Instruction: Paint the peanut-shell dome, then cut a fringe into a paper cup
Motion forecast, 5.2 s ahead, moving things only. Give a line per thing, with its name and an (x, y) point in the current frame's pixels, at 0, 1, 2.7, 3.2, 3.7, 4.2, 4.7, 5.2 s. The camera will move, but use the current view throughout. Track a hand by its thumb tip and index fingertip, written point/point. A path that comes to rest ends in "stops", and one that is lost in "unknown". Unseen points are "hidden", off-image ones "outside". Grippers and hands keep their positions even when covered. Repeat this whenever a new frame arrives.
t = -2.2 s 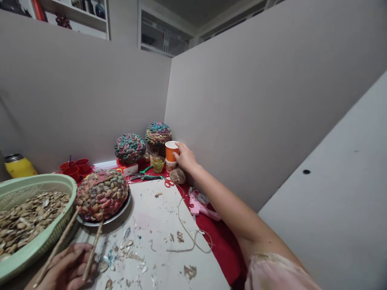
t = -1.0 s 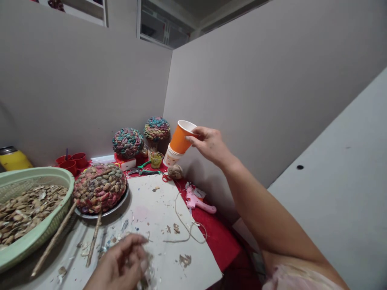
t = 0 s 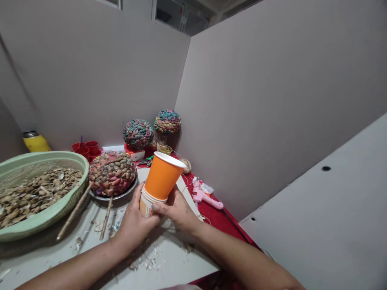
stack of paper cups with orange cup on top: (162, 178) (197, 163) (180, 141) (189, 148) stops
small patterned paper cup: (149, 208) (154, 210) hidden (153, 216) (155, 214) (156, 217) (156, 214) (151, 212)
red-handled scissors: (173, 168) (173, 168) (173, 168) (173, 168) (173, 168) (172, 168) (185, 169) (166, 193)
left hand: (158, 211)/(146, 182) (166, 219)/(154, 193) unknown
right hand: (152, 206)/(155, 180) (182, 182)/(182, 167) (175, 147)/(179, 145) (182, 163)/(183, 159) (180, 165)/(182, 161) (167, 161)/(168, 157) (180, 173)/(180, 173) (158, 202)/(167, 201)

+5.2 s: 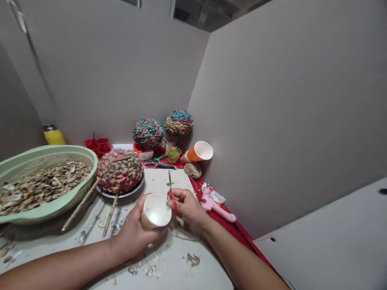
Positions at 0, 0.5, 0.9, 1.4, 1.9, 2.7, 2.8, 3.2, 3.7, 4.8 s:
small patterned paper cup: (155, 213) (162, 221) (155, 209) stops
red-handled scissors: (172, 196) (176, 199) (184, 201) (178, 211) (176, 215) stops
left hand: (161, 225)/(156, 198) (164, 237)/(161, 203) (157, 208)/(157, 198) (155, 195)/(160, 199) (155, 196)/(158, 198) (158, 197)/(159, 203) (157, 197)/(159, 202) (158, 198)/(161, 199) (159, 199)/(161, 199) (158, 203)/(156, 196)
right hand: (163, 204)/(172, 204) (167, 208)/(176, 209) (173, 211)/(185, 209) (178, 228)/(189, 217) (183, 226)/(192, 222) (183, 223)/(196, 224) (184, 221)/(196, 223) (182, 224)/(193, 225) stops

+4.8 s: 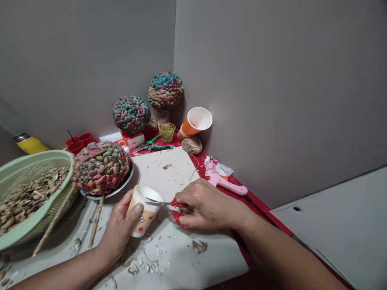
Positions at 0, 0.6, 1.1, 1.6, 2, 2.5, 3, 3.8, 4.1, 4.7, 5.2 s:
small patterned paper cup: (144, 210) (144, 210) (144, 211) (144, 212) (144, 214) (143, 213) (143, 214) (144, 214) (145, 214) (144, 221) (144, 220)
left hand: (142, 204)/(145, 191) (145, 204)/(145, 190) (147, 207)/(149, 193) (154, 211)/(150, 196) (158, 212)/(153, 196) (153, 212)/(151, 195) (155, 212)/(149, 196) (156, 215)/(149, 196) stops
right hand: (177, 216)/(190, 217) (178, 216)/(188, 216) (178, 214)/(189, 218) (176, 216)/(187, 219) (178, 218)/(187, 220) (177, 218)/(187, 221) (178, 220)/(186, 221) (176, 219)/(183, 221) (174, 220)/(181, 220) (178, 222)/(186, 222) (177, 221)/(186, 223)

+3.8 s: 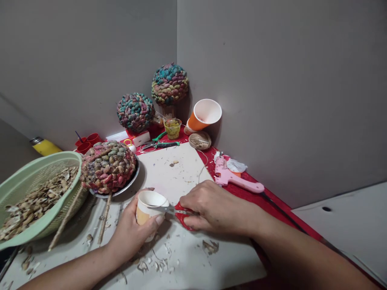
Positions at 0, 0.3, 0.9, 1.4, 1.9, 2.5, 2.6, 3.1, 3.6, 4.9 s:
small patterned paper cup: (151, 213) (151, 213) (150, 220) (150, 219) (151, 219) (151, 218) (151, 218) (151, 217) (152, 217) (149, 222)
right hand: (184, 219)/(192, 220) (182, 219)/(190, 219) (186, 222)/(194, 222) (185, 220)/(194, 222) (183, 223)/(191, 221) (185, 225)/(192, 223) (185, 225)/(192, 222) (184, 222)/(193, 222) (184, 225)/(190, 221) (187, 221)/(199, 224)

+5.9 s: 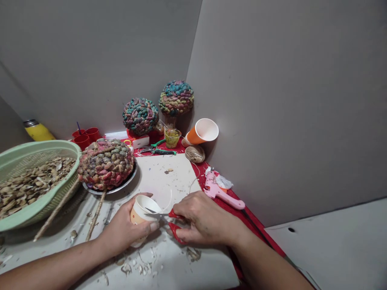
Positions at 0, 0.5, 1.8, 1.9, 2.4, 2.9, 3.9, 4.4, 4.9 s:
red-handled scissors: (167, 217) (168, 219) (167, 213) (169, 213) (172, 210) (170, 214) (169, 216) (168, 217) (167, 219)
left hand: (159, 223)/(155, 200) (158, 225)/(154, 200) (155, 220)/(150, 194) (153, 217)/(151, 195) (148, 211)/(146, 190) (154, 219)/(152, 195) (160, 225)/(155, 200) (160, 224)/(154, 198) (161, 225)/(153, 195)
right hand: (176, 229)/(184, 228) (175, 231)/(183, 228) (177, 223)/(189, 227) (181, 225)/(192, 225) (184, 219)/(195, 221) (182, 223)/(192, 225) (179, 227)/(189, 229) (179, 228)/(190, 230) (177, 231)/(188, 231)

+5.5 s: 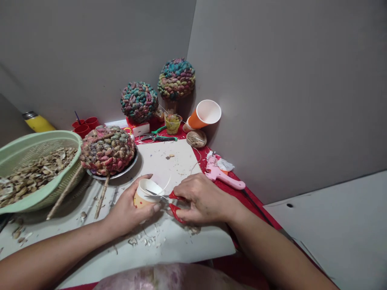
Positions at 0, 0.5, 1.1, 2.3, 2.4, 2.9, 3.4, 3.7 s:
left hand: (159, 205)/(152, 179) (160, 204)/(151, 177) (160, 204)/(156, 192) (160, 202)/(155, 189) (159, 201)/(154, 187) (161, 203)/(156, 185) (157, 199)/(150, 178) (156, 197)/(152, 180)
right hand: (175, 208)/(185, 209) (176, 206)/(189, 208) (179, 205)/(191, 207) (176, 205)/(190, 208) (175, 204)/(190, 207) (176, 207)/(185, 208) (177, 204)/(187, 207) (180, 201)/(189, 204)

